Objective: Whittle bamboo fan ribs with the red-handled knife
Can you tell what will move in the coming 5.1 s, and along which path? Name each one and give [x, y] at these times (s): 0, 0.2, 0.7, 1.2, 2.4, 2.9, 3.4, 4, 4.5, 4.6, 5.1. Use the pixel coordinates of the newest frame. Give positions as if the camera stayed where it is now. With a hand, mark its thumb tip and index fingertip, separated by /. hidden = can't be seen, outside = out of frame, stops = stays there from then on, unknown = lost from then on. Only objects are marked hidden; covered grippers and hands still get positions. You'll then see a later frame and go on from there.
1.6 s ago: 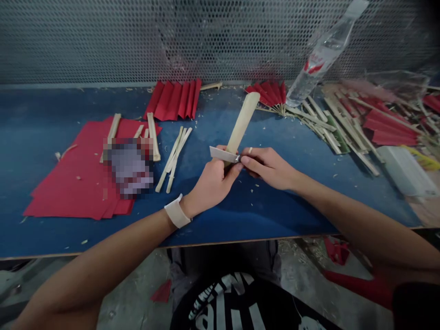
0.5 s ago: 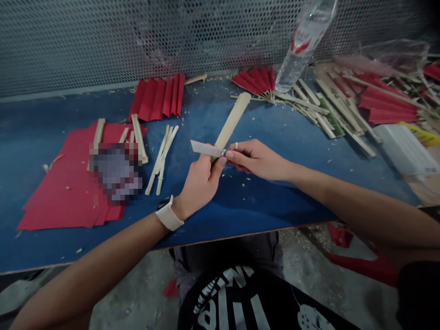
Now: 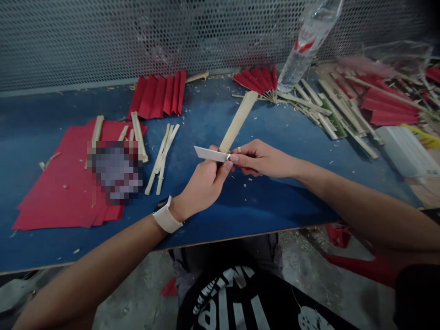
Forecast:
left hand: [233, 159]/[230, 167] [231, 159]/[228, 167] [231, 155]/[223, 164] [231, 155]/[222, 164] [233, 161]/[237, 150] [231, 158]/[228, 168] [231, 158]/[226, 164] [231, 157]/[237, 151] [232, 159]/[239, 156] [232, 160]/[238, 157] [233, 157]/[236, 153]
right hand: [228, 162]/[238, 172] [226, 163]/[236, 172] [224, 154]/[234, 169] [224, 153]/[238, 168] [224, 160]/[237, 172] [226, 155]/[233, 170] [225, 153]/[238, 170] [226, 152]/[237, 170] [224, 157]/[237, 172] [224, 156]/[236, 172] [226, 153]/[239, 171]

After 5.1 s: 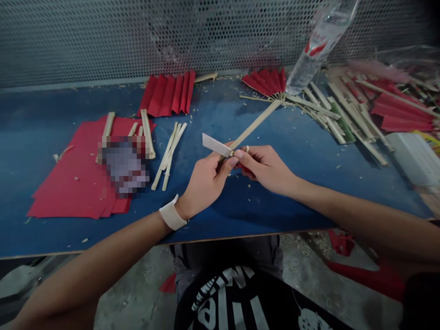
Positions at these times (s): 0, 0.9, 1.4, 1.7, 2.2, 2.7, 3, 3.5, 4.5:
flat pale bamboo fan rib: [248, 133] [247, 133] [249, 130] [250, 128] [249, 129] [243, 126] [239, 137] [225, 129] [220, 123]
red-handled utility knife: [232, 153] [232, 151] [232, 154] [232, 152] [233, 151] [236, 155] [231, 161] [248, 143] [237, 147]
left hand: [239, 157]/[242, 153] [238, 155]/[233, 159] [236, 159]/[244, 146] [239, 160]/[242, 146] [239, 159]/[240, 153] [228, 152]/[238, 150] [227, 153]/[237, 156] [218, 157]/[224, 150] [225, 153]/[235, 141]
right hand: [233, 152]/[245, 171] [231, 150]/[243, 169] [231, 152]/[245, 170] [232, 152]/[244, 171] [233, 149]/[242, 169] [231, 158]/[244, 169] [228, 173]/[237, 168] [239, 151]/[251, 156] [238, 146]/[244, 149]

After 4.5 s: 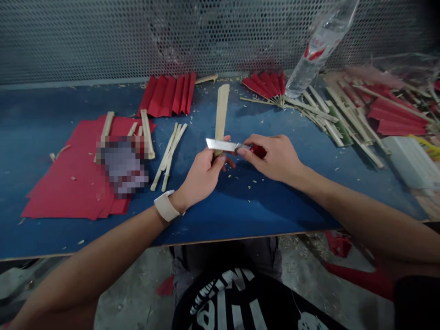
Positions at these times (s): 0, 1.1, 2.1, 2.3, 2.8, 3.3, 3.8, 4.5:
flat pale bamboo fan rib: [221, 124] [244, 128] [244, 131] [244, 130] [246, 131] [249, 131] [249, 136] [244, 134]
red-handled utility knife: [237, 148] [232, 157] [232, 160] [233, 159] [234, 157] [235, 154] [232, 154] [231, 155]
left hand: [226, 154]/[236, 142] [237, 159]/[248, 151] [234, 158]/[246, 160] [238, 159]/[245, 164] [237, 159]/[242, 153] [235, 157]/[235, 163] [236, 155]/[227, 168] [234, 153]/[233, 169]
right hand: [239, 147]/[244, 150] [232, 160]/[247, 166] [230, 161]/[246, 172] [231, 160]/[244, 173] [233, 158]/[241, 173] [233, 159]/[237, 170] [234, 156]/[242, 172] [231, 157]/[245, 172]

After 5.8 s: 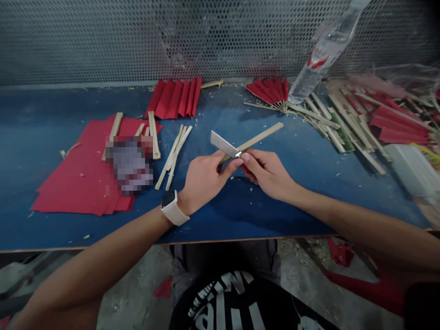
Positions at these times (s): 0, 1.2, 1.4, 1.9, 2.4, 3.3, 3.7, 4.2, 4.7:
flat pale bamboo fan rib: [252, 142] [247, 133] [248, 133] [254, 136] [253, 137] [252, 137] [244, 138] [239, 129] [251, 134]
left hand: [244, 159]/[230, 165] [233, 160]/[248, 150] [238, 161]/[248, 148] [240, 163]/[254, 155] [241, 162]/[247, 157] [241, 162]/[235, 171] [236, 160]/[234, 163] [231, 158]/[238, 153] [236, 158]/[244, 155]

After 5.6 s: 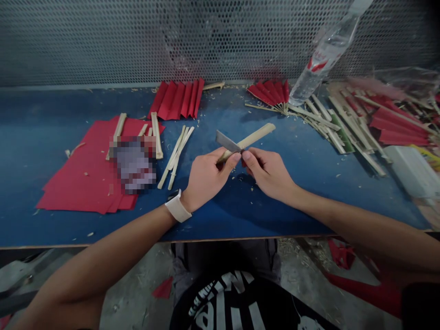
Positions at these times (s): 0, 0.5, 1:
flat pale bamboo fan rib: [247, 142] [241, 145] [258, 151]
left hand: [242, 154]/[224, 171] [242, 152]/[218, 171] [241, 158]/[241, 174]

